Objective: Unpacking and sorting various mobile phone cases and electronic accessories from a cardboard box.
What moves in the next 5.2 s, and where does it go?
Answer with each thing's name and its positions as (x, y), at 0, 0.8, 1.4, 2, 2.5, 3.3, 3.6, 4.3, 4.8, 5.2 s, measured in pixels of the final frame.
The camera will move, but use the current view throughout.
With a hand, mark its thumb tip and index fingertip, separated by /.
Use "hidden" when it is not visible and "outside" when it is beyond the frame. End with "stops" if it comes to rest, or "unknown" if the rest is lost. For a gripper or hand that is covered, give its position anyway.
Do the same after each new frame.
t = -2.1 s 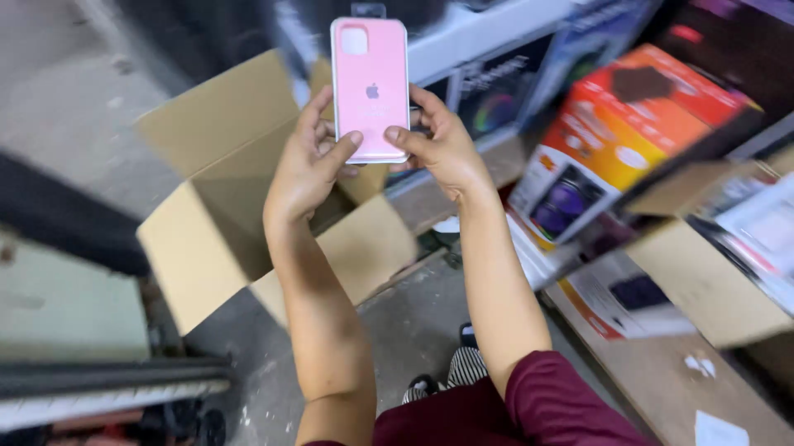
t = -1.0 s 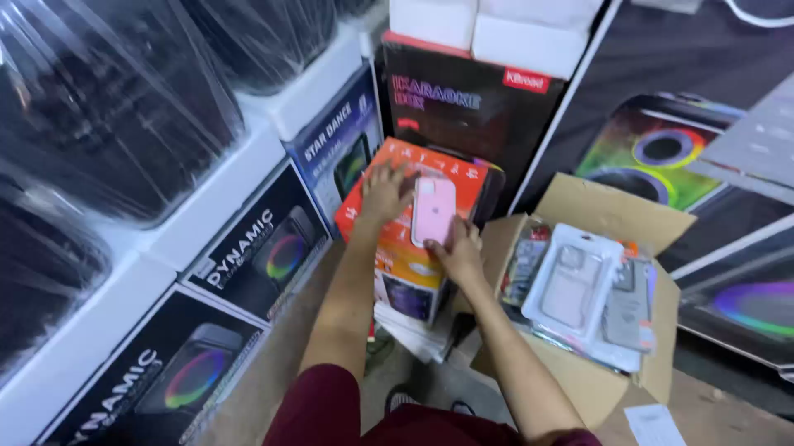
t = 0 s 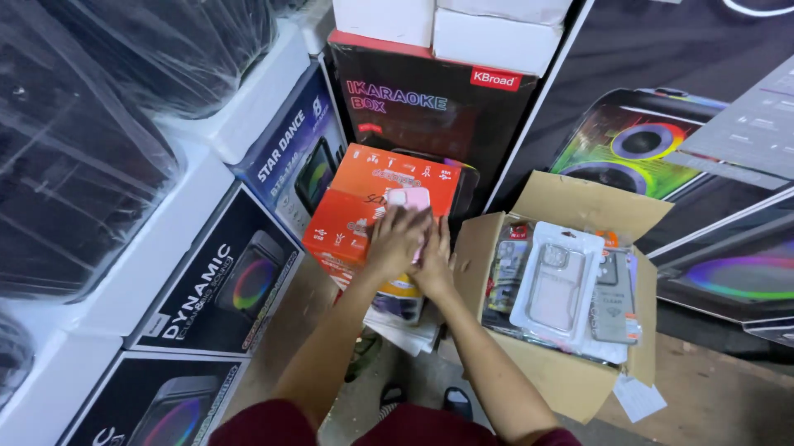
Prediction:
pink phone case with Apple logo: (409, 211) (413, 226) (423, 238) (407, 215) (417, 215) (417, 238) (412, 230) (415, 221) (415, 233) (417, 227)
brown wiping cloth: (397, 235) (380, 266) (408, 209) (416, 252) (395, 262) (386, 203) (385, 212) (383, 237) (381, 258) (385, 252)
left hand: (418, 235)/(425, 215) (382, 250)/(386, 222) (439, 210)/(443, 196) (439, 259)/(424, 221) (414, 249)/(398, 235) (420, 197)/(421, 178) (445, 229)/(451, 219) (444, 264)/(440, 241) (400, 252)/(377, 230) (438, 250)/(432, 226)
right hand: (399, 266)/(434, 221) (406, 256)/(437, 224) (446, 245)/(426, 241) (446, 234)/(421, 241) (412, 238)/(421, 232) (420, 258)/(438, 233) (424, 260)/(454, 229) (444, 254)/(459, 230) (420, 255)/(440, 241) (427, 264)/(440, 238)

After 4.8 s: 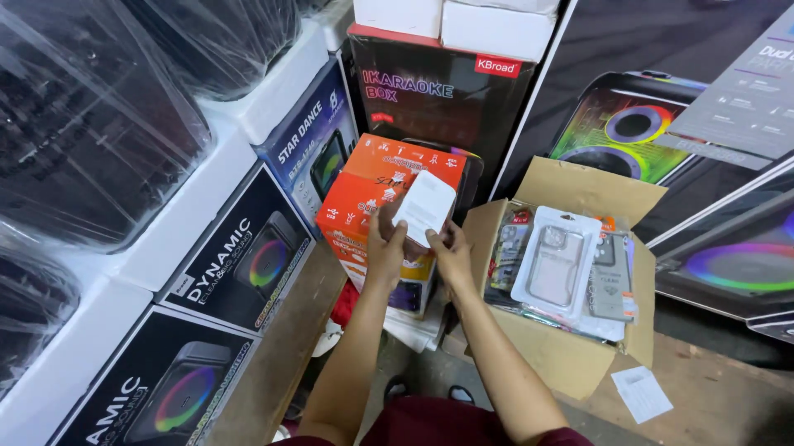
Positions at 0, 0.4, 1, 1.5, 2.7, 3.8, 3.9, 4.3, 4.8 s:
pink phone case with Apple logo: (423, 208) (425, 209) (429, 210) (430, 210) (420, 214) (429, 214) (424, 208) (450, 212) (523, 228)
brown wiping cloth: (391, 227) (395, 226) (394, 219) (393, 217) (387, 216) (403, 198) (388, 228) (372, 209) (370, 217)
left hand: (409, 221)/(388, 202) (444, 223)/(439, 203) (443, 214)/(446, 198) (442, 213)/(443, 195) (420, 211)/(408, 188) (428, 199)/(428, 181) (431, 220)/(434, 201) (410, 202)/(403, 176) (499, 243)/(487, 215)
right hand: (428, 230)/(446, 220) (434, 243)/(447, 219) (438, 241)/(447, 224) (440, 240)/(449, 223) (426, 239)/(445, 219) (432, 237)/(443, 222) (437, 240)/(447, 223) (460, 241)/(475, 227) (562, 262)/(565, 241)

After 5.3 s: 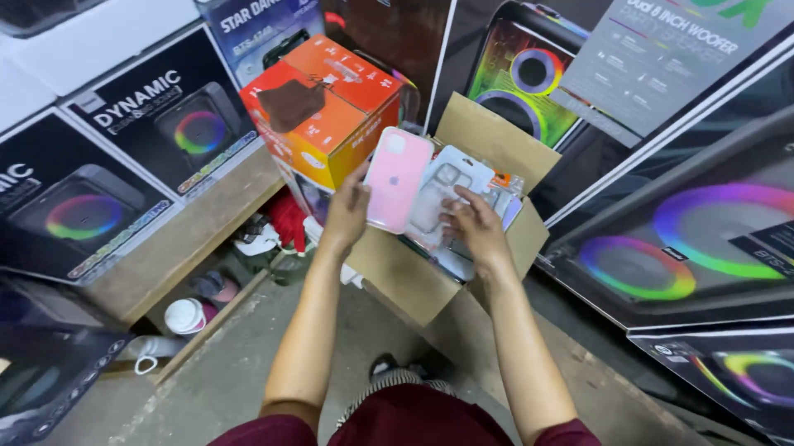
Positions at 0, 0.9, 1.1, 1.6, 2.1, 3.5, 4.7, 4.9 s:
left hand: (367, 186)/(370, 162) (393, 189)/(382, 178) (368, 192)/(355, 199) (362, 197)/(342, 194) (392, 188)/(372, 178) (458, 192)/(440, 163) (210, 280)/(192, 258) (229, 225)/(216, 198)
right hand: (460, 203)/(464, 184) (425, 169)/(431, 152) (427, 174)/(427, 155) (437, 176)/(429, 163) (442, 173)/(442, 153) (452, 216)/(491, 178) (367, 267)/(401, 234) (371, 246)/(410, 222)

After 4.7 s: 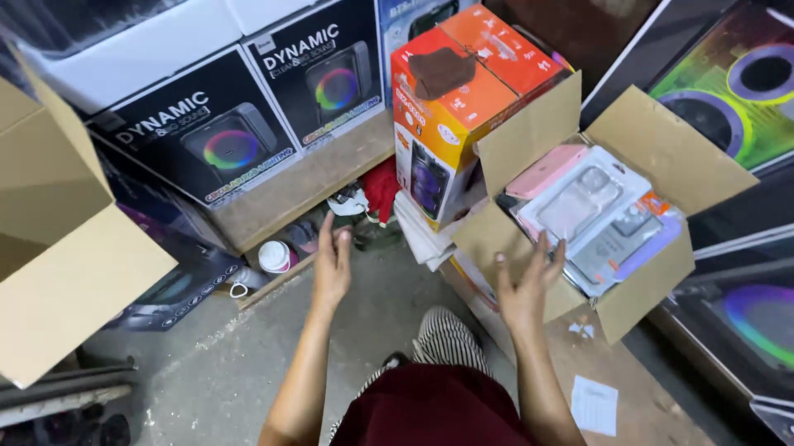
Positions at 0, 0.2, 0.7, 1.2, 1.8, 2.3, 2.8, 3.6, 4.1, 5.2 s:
brown wiping cloth: (440, 71) (440, 71) (440, 70) (449, 87) (433, 32) (489, 48) (440, 45) (491, 63) (438, 66) (502, 45)
clear phone case in white pouch: (581, 202) (581, 202) (582, 208) (580, 201) (477, 65) (474, 80) (458, 21) (476, 79) (471, 66) (472, 72)
left hand: (347, 237)/(333, 212) (377, 188)/(370, 160) (433, 84)/(441, 57) (458, 79)/(467, 45) (433, 7)/outside (506, 36)/(517, 30) (449, 15)/outside (505, 70)/(515, 73) (448, 81)/(465, 61) (508, 44)/(513, 45)
right hand: (501, 260)/(546, 234) (505, 240)/(553, 223) (567, 229)/(607, 243) (578, 220)/(598, 231) (468, 83)/(491, 83) (465, 93)/(479, 93) (474, 40)/(462, 49) (459, 96)/(497, 99) (465, 86)/(481, 94) (452, 89)/(471, 90)

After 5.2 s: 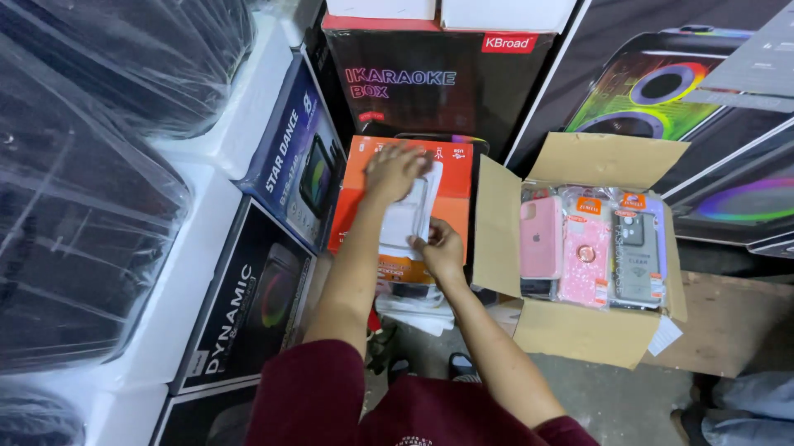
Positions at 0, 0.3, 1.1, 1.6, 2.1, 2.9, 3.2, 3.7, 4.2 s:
brown wiping cloth: (409, 166) (390, 218) (384, 228) (371, 213) (374, 205) (375, 220) (376, 198) (365, 224) (365, 224)
clear phone case in white pouch: (408, 208) (402, 206) (396, 204) (408, 209) (413, 214) (410, 207) (447, 207) (356, 318) outside
left hand: (421, 168)/(419, 160) (423, 217)/(431, 198) (412, 240)/(395, 196) (400, 221)/(384, 199) (408, 204)/(417, 185) (402, 222)/(409, 201) (397, 192)/(389, 171) (316, 383)/(287, 359) outside
right hand: (411, 241)/(423, 225) (410, 240)/(417, 227) (426, 214)/(408, 218) (419, 234)/(433, 220) (422, 237)/(427, 223) (428, 234)/(432, 220) (460, 248)/(470, 227) (416, 410)/(389, 370) outside

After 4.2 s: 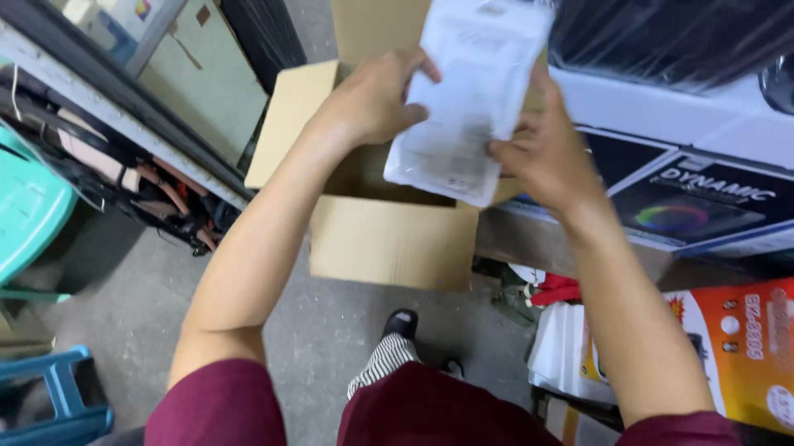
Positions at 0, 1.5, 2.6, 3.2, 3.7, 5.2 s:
clear phone case in white pouch: (468, 99) (421, 191) (421, 191) (421, 191) hidden hidden
tall plain cardboard box: (391, 167) (400, 141) (378, 131) (421, 125) hidden hidden
left hand: (418, 117)/(433, 81) (308, 151)/(295, 142) (320, 150)/(295, 111) (431, 205)/(438, 137) outside outside
right hand: (497, 154)/(532, 73) (552, 155)/(549, 148) outside (714, 397)/(717, 386) outside outside

